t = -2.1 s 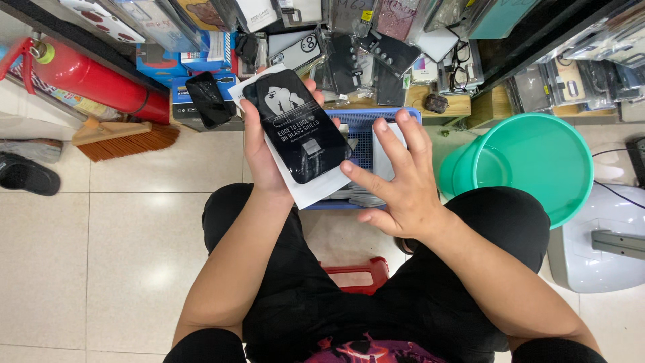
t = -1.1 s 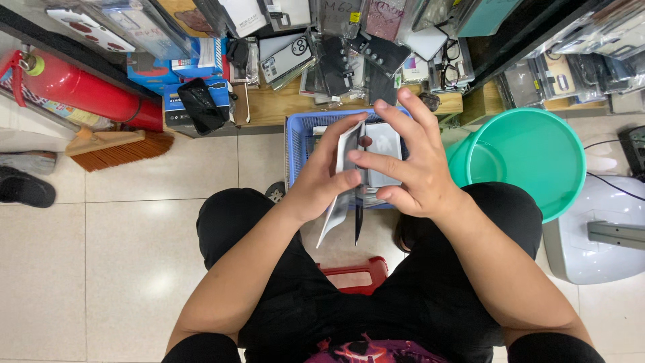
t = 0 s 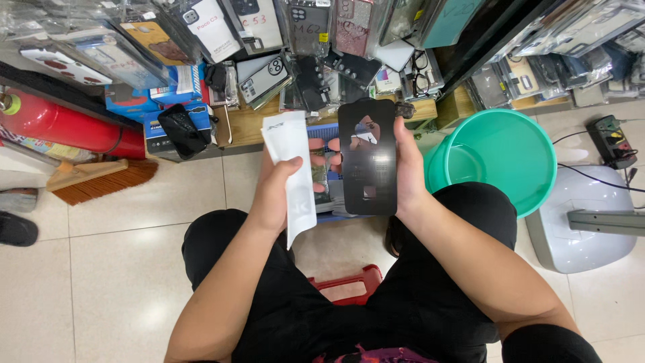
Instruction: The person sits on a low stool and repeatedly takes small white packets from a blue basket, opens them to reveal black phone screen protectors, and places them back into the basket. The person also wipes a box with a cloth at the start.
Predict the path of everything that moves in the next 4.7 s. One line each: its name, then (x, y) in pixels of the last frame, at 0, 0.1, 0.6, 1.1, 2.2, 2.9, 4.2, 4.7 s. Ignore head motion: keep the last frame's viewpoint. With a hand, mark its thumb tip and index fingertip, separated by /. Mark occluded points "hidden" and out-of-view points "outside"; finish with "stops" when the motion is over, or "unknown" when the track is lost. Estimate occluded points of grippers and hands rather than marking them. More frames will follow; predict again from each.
black glass screen protector: (368, 157) (372, 159) (367, 167) (366, 160) (364, 167) (362, 160) (302, 158) (312, 163)
white paper sleeve: (292, 176) (286, 173) (294, 176) (297, 174) (296, 173) (304, 166) (301, 207) (305, 209)
left hand: (302, 159)/(295, 126) (293, 155)/(291, 124) (310, 159)/(314, 134) (312, 158)/(310, 135) (311, 153)/(313, 132) (320, 165)/(303, 120) (271, 148)/(324, 139) (279, 154)/(334, 149)
right hand: (397, 121)/(352, 129) (409, 120)/(367, 129) (405, 129)/(357, 133) (405, 123)/(344, 130) (405, 129)/(342, 142) (394, 123)/(342, 136) (362, 150)/(340, 131) (360, 153)/(338, 140)

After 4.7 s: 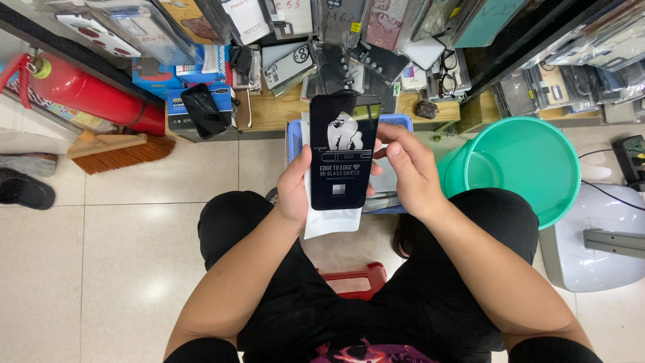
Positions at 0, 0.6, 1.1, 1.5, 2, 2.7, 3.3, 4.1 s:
black glass screen protector: (342, 151) (340, 146) (383, 144) (414, 152) (392, 163) (432, 121) (429, 123) (379, 142)
white paper sleeve: (331, 197) (329, 193) (362, 167) (355, 168) (345, 191) (354, 171) (352, 170) (354, 182)
left hand: (311, 139)/(366, 139) (312, 137)/(360, 135) (371, 169)/(381, 135) (351, 153)/(350, 170) (360, 159)/(361, 152) (355, 156)/(359, 149) (353, 155)/(356, 150) (359, 162)/(360, 156)
right hand: (390, 146)/(368, 131) (390, 143)/(368, 126) (373, 156)/(399, 97) (448, 129)/(448, 73) (418, 141)/(415, 86) (485, 99)/(472, 82) (475, 100)/(472, 84) (387, 139)/(408, 95)

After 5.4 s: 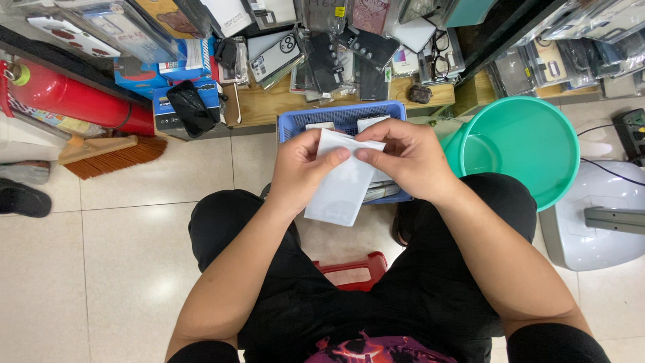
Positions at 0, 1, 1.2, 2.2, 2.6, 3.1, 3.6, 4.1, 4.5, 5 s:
white paper sleeve: (343, 177) (317, 152) (350, 174) (318, 155) (306, 155) (349, 174) (311, 143) (328, 143) (321, 153) (318, 153)
left hand: (350, 151)/(344, 136) (288, 115)/(301, 134) (331, 143)/(329, 157) (289, 101)/(302, 128) (237, 87)/(275, 106) (352, 142)/(340, 155) (312, 108)/(305, 127) (266, 101)/(266, 97) (269, 95)/(271, 91) (268, 102)/(270, 96)
right hand: (357, 155)/(355, 140) (317, 208)/(319, 217) (341, 161)/(338, 177) (317, 190)/(325, 202) (313, 192)/(323, 215) (358, 119)/(353, 139) (339, 131)/(333, 130) (343, 144)/(344, 145) (335, 158)/(338, 157) (325, 163)/(331, 142)

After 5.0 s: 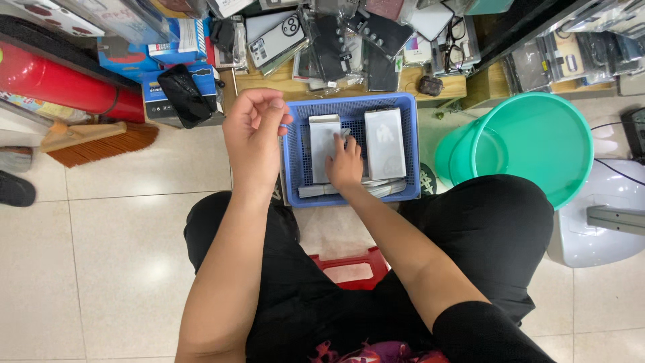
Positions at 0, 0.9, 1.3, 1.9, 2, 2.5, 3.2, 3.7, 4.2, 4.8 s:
black glass screen protector: hidden hidden hidden hidden hidden hidden (346, 109) (315, 97) (335, 102) (431, 144)
white paper sleeve: (385, 144) (385, 143) (385, 144) (386, 144) (385, 141) (350, 171) (349, 168) (329, 171) (340, 191) (398, 233)
left hand: (280, 102)/(281, 96) (308, 114)/(310, 109) (311, 114)/(315, 111) (311, 120)/(313, 115) (314, 122)/(313, 114) (346, 132)/(358, 137) (351, 150)/(383, 137) (307, 144)/(361, 126) (328, 154)/(370, 136) (393, 209)/(430, 193)
right hand: (330, 159)/(337, 136) (382, 148)/(410, 128) (379, 148)/(410, 130) (379, 147)/(410, 128) (394, 137)/(409, 125) (348, 168)/(346, 149) (339, 210)/(337, 208) (339, 212)/(340, 221) (402, 160)/(375, 130) (472, 145)/(396, 107)

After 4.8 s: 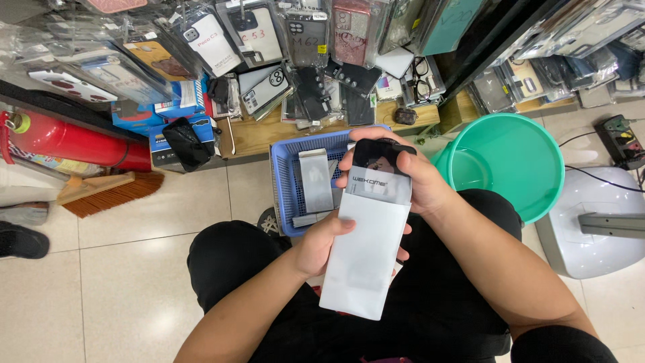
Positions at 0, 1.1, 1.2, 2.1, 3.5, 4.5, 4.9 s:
black glass screen protector: (381, 164) (413, 143) (431, 126) (334, 213) (285, 192) (292, 191) (306, 202)
white paper sleeve: (366, 244) (368, 253) (368, 248) (331, 218) (281, 196) (288, 197) (303, 206)
left hand: (359, 223)/(392, 207) (363, 229)/(405, 216) (360, 224)/(400, 211) (304, 172)/(357, 175) (244, 162)/(297, 152) (252, 161)/(305, 154) (269, 168)/(318, 156)
right hand: (407, 161)/(352, 137) (482, 85)/(422, 74) (509, 67)/(452, 56) (377, 153)/(332, 135) (319, 285)/(283, 247) (323, 284)/(285, 242) (320, 256)/(287, 220)

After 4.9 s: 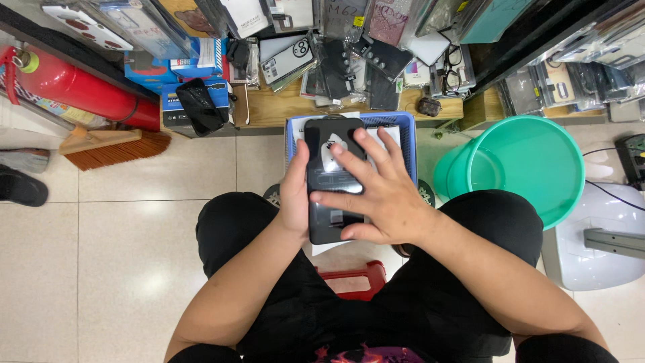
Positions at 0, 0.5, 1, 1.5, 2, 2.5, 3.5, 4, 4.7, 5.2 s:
black glass screen protector: (336, 180) (352, 197) (316, 164) (353, 196) (361, 204) (355, 193) (328, 167) (299, 150) (304, 154) (305, 154)
white paper sleeve: (332, 185) (338, 196) (309, 176) (339, 204) (342, 208) (340, 198) (321, 181) (299, 162) (300, 169) (302, 169)
left hand: (301, 140)/(353, 134) (331, 156)/(380, 160) (278, 130)/(336, 130) (332, 161)/(362, 155) (348, 169)/(384, 183) (329, 160)/(376, 150) (298, 130)/(335, 121) (259, 116)/(304, 99) (248, 121)/(268, 89) (244, 126)/(265, 95)
right hand: (345, 239)/(313, 197) (385, 189)/(361, 134) (331, 271)/(298, 229) (361, 226)/(329, 179) (375, 205)/(356, 148) (383, 186)/(372, 124) (379, 213)/(353, 146) (368, 238)/(335, 177) (345, 265)/(316, 219) (350, 260)/(320, 217)

